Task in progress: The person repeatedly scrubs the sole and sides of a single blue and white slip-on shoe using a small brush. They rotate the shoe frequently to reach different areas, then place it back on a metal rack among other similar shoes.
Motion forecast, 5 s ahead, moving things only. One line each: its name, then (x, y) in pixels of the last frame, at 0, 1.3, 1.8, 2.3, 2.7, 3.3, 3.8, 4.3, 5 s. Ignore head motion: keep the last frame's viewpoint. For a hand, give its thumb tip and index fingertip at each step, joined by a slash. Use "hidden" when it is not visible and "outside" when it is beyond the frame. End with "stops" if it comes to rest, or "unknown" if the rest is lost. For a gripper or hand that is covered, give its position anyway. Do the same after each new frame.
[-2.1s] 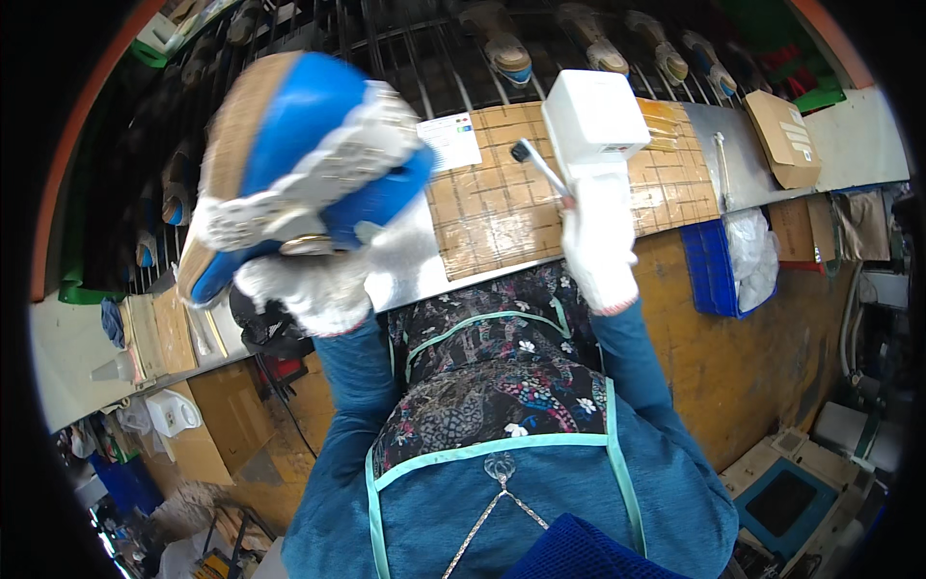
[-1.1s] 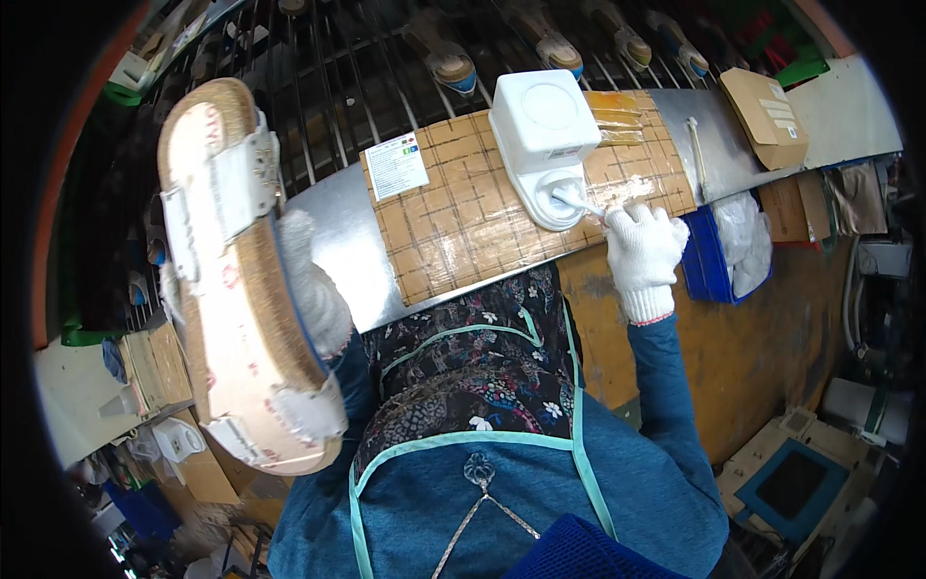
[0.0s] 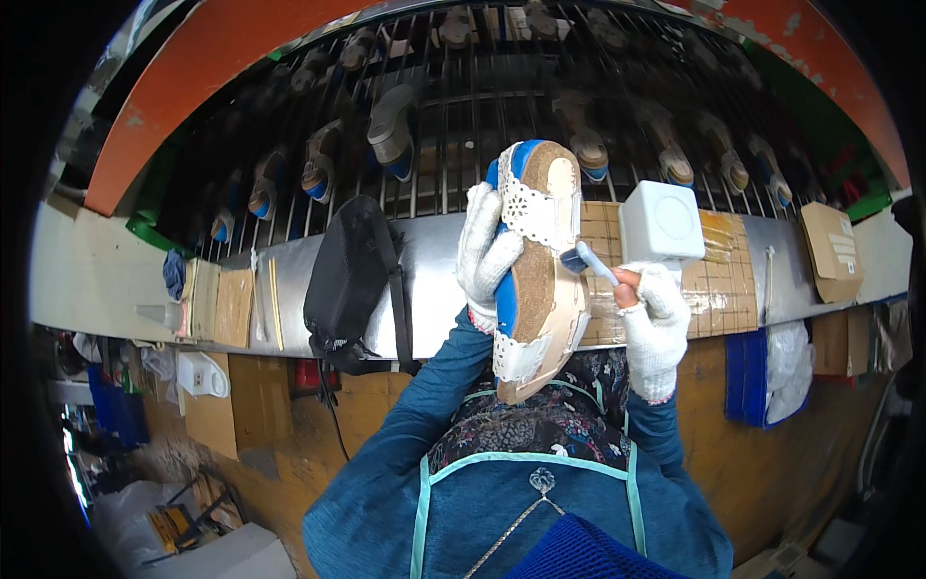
white strap sandal on blue last: (538, 269) (527, 244) (513, 245) (502, 236) (510, 223) (499, 233) (501, 232) (510, 217) (519, 220)
small pale blue brush with dark bristles: (595, 263) (591, 211) (574, 225) (559, 255) (560, 281) (570, 281) (563, 256) (568, 278) (546, 314)
left hand: (536, 258)/(516, 238) (520, 223)/(484, 183) (513, 231)/(493, 214) (503, 221)/(476, 200) (500, 199)/(475, 178) (506, 218)/(475, 186) (512, 216)/(480, 183) (514, 203)/(483, 166) (542, 228)/(519, 182)
right hand: (615, 290)/(615, 271) (620, 239)/(624, 221) (608, 254)/(611, 235) (591, 273)/(591, 252) (593, 292)/(596, 273) (595, 303)/(593, 288) (587, 278)/(592, 260) (594, 304)/(597, 286) (585, 307)/(592, 300)

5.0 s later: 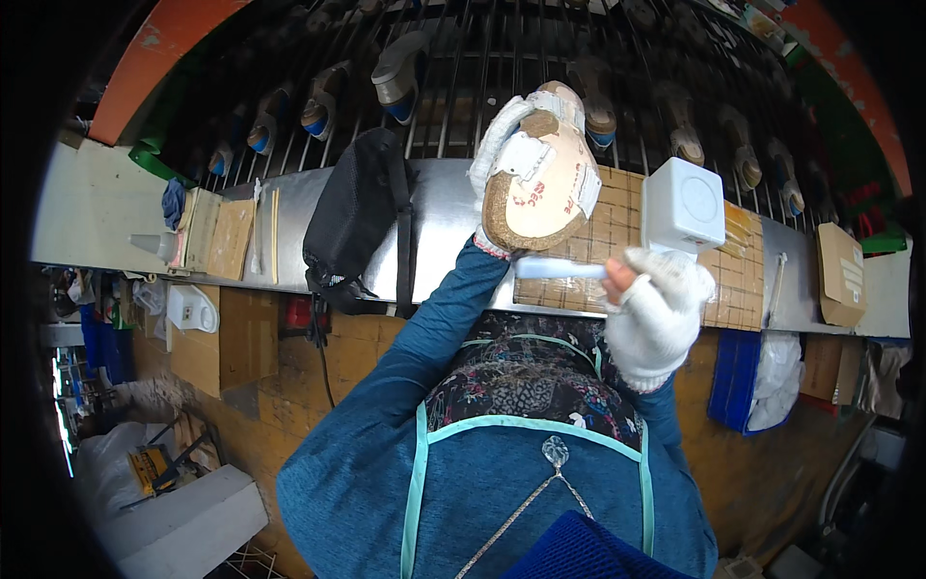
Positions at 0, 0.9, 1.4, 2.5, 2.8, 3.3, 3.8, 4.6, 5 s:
white strap sandal on blue last: (541, 171) (523, 187) (488, 193) (582, 238) (558, 242) (547, 237) (556, 233) (555, 229) (554, 216)
small pale blue brush with dark bristles: (561, 269) (566, 257) (690, 297) (637, 238) (598, 211) (586, 201) (600, 225) (591, 238) (585, 259)
left hand: (565, 183)/(547, 133) (578, 215)/(554, 153) (440, 152)/(514, 142) (557, 193)/(579, 200) (535, 205)/(551, 208) (523, 194)/(552, 202) (522, 160)/(555, 170) (529, 162)/(555, 164) (526, 147)/(554, 150)
right hand: (602, 268)/(612, 261) (602, 273)/(612, 257) (700, 324)/(706, 328) (653, 268)/(661, 253) (622, 236)/(628, 224) (616, 218)/(624, 202) (627, 244)/(635, 233) (620, 257)/(628, 243) (615, 275)/(622, 262)

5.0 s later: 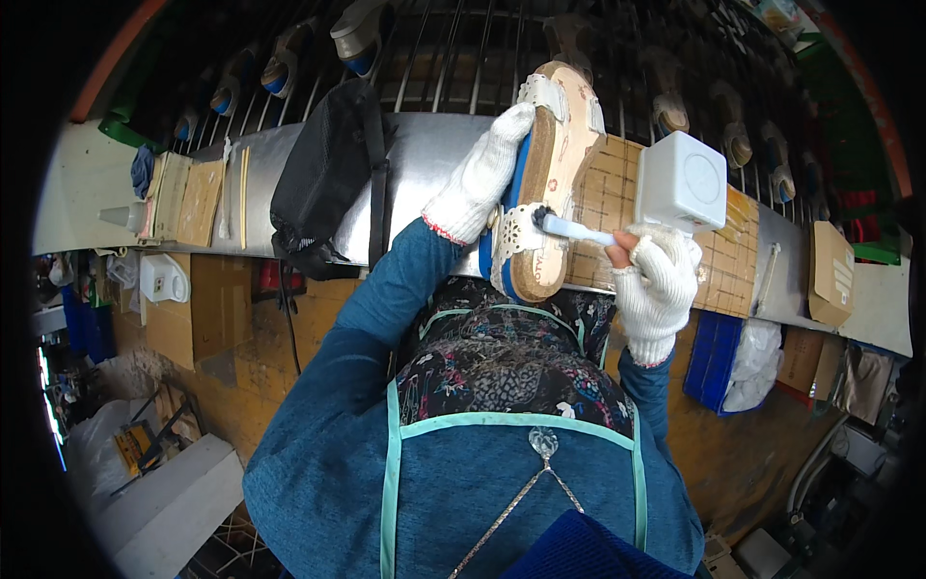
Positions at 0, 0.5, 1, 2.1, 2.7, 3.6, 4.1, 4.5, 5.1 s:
white strap sandal on blue last: (546, 181) (555, 185) (535, 187) (493, 154) (527, 168) (535, 174) (474, 125) (427, 56) (430, 43)
white strap sandal on blue last: (569, 41) (569, 41) (569, 41) (569, 41) (569, 41) (569, 41) (569, 41) (569, 41) (545, 39)
small pale blue brush with dark bristles: (577, 230) (616, 172) (579, 197) (547, 255) (532, 255) (541, 224) (579, 162) (595, 142) (544, 48)
left hand: (520, 103)/(549, 110) (527, 102)/(555, 105) (506, 113)/(530, 115) (445, 85)/(489, 85) (489, 84)/(537, 100) (482, 98)/(561, 120) (447, 112)/(495, 112) (394, 61)/(430, 62) (475, 91)/(480, 85)
right hand: (608, 250)/(617, 237) (631, 211)/(644, 203) (604, 223)/(616, 212) (584, 263)/(594, 253) (578, 264)/(589, 256) (589, 245)/(598, 239) (592, 192)/(579, 193) (592, 170)/(577, 189) (523, 71)/(561, 67)

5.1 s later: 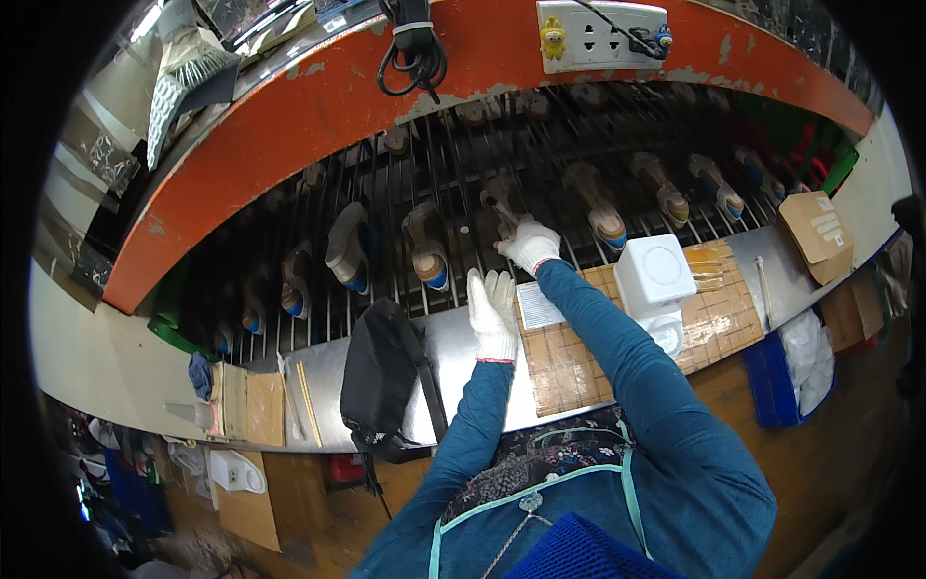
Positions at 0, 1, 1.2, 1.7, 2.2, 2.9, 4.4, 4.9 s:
white strap sandal on blue last: (505, 210) (509, 324) (521, 351) (525, 363) (578, 348) (541, 364) (532, 333) (528, 326)
small pale blue brush with dark bristles: (508, 216) (674, 343) (680, 346) (679, 351) (640, 331) (579, 284) (578, 308) (585, 357)
left hand: (471, 279)/(473, 269) (537, 344)/(496, 282) (523, 355)/(501, 292) (459, 304)/(513, 281) (565, 333)/(545, 319) (553, 353)/(528, 339) (531, 311)/(518, 306) (533, 304)/(509, 293)
right hand: (500, 244)/(527, 225) (691, 356)/(697, 350) (698, 359)/(706, 360) (699, 357)/(703, 366) (663, 349)/(670, 333) (612, 301)/(618, 286) (611, 324)/(613, 307) (616, 362)/(621, 350)

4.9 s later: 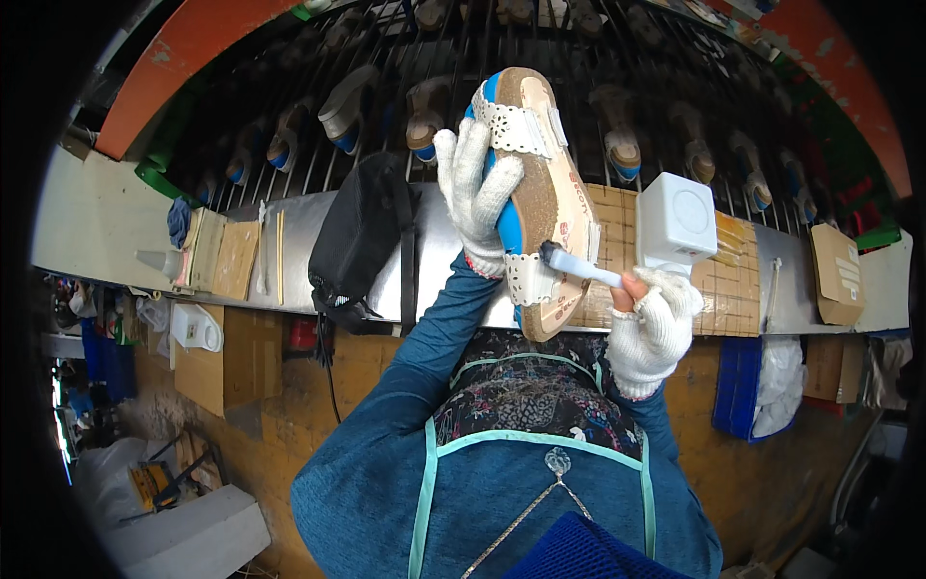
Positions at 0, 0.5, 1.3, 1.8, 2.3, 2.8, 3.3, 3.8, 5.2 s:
white strap sandal on blue last: (535, 203) (530, 191) (525, 185) (532, 189) (558, 199) (547, 207) (529, 211) (506, 237) (545, 266)
small pale blue brush with dark bristles: (583, 268) (579, 261) (584, 265) (568, 289) (570, 273) (589, 279) (657, 294) (672, 297) (584, 216)
left hand: (544, 192)/(521, 168) (533, 178)/(508, 144) (518, 165)/(505, 135) (525, 166)/(513, 134) (566, 192)/(554, 151) (588, 235)/(582, 172) (580, 253)/(565, 164) (462, 210)/(507, 199) (523, 232)/(545, 228)
right hand: (614, 287)/(625, 273) (604, 290)/(607, 280) (610, 289)/(615, 279) (604, 292)/(616, 280) (618, 287)/(631, 275) (625, 296)/(639, 284) (667, 318)/(678, 308) (689, 325)/(694, 325) (613, 242)/(623, 229)

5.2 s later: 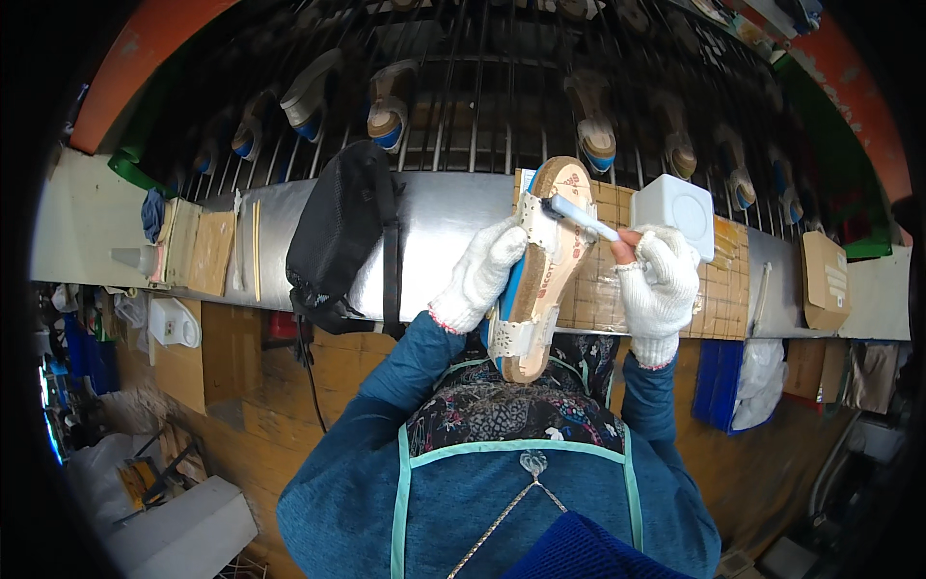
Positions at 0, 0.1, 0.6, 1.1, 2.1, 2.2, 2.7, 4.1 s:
white strap sandal on blue last: (540, 269) (540, 269) (547, 270) (554, 258) (553, 232) (553, 232) (552, 221) (496, 200)
small pale blue brush with dark bristles: (583, 219) (583, 220) (593, 250) (596, 234) (589, 274) (588, 277) (587, 267) (531, 314)
left hand: (519, 235)/(539, 226) (519, 235)/(539, 225) (528, 214)/(552, 217) (525, 183)/(555, 195) (526, 158)/(551, 158) (524, 155)/(549, 156) (525, 145)/(550, 145) (441, 134)/(487, 135)
right hand: (613, 248)/(624, 235) (613, 250)/(623, 236) (624, 267)/(635, 252) (624, 265)/(634, 254) (619, 293)/(631, 282) (618, 294)/(631, 283) (619, 287)/(633, 273) (571, 312)/(578, 300)

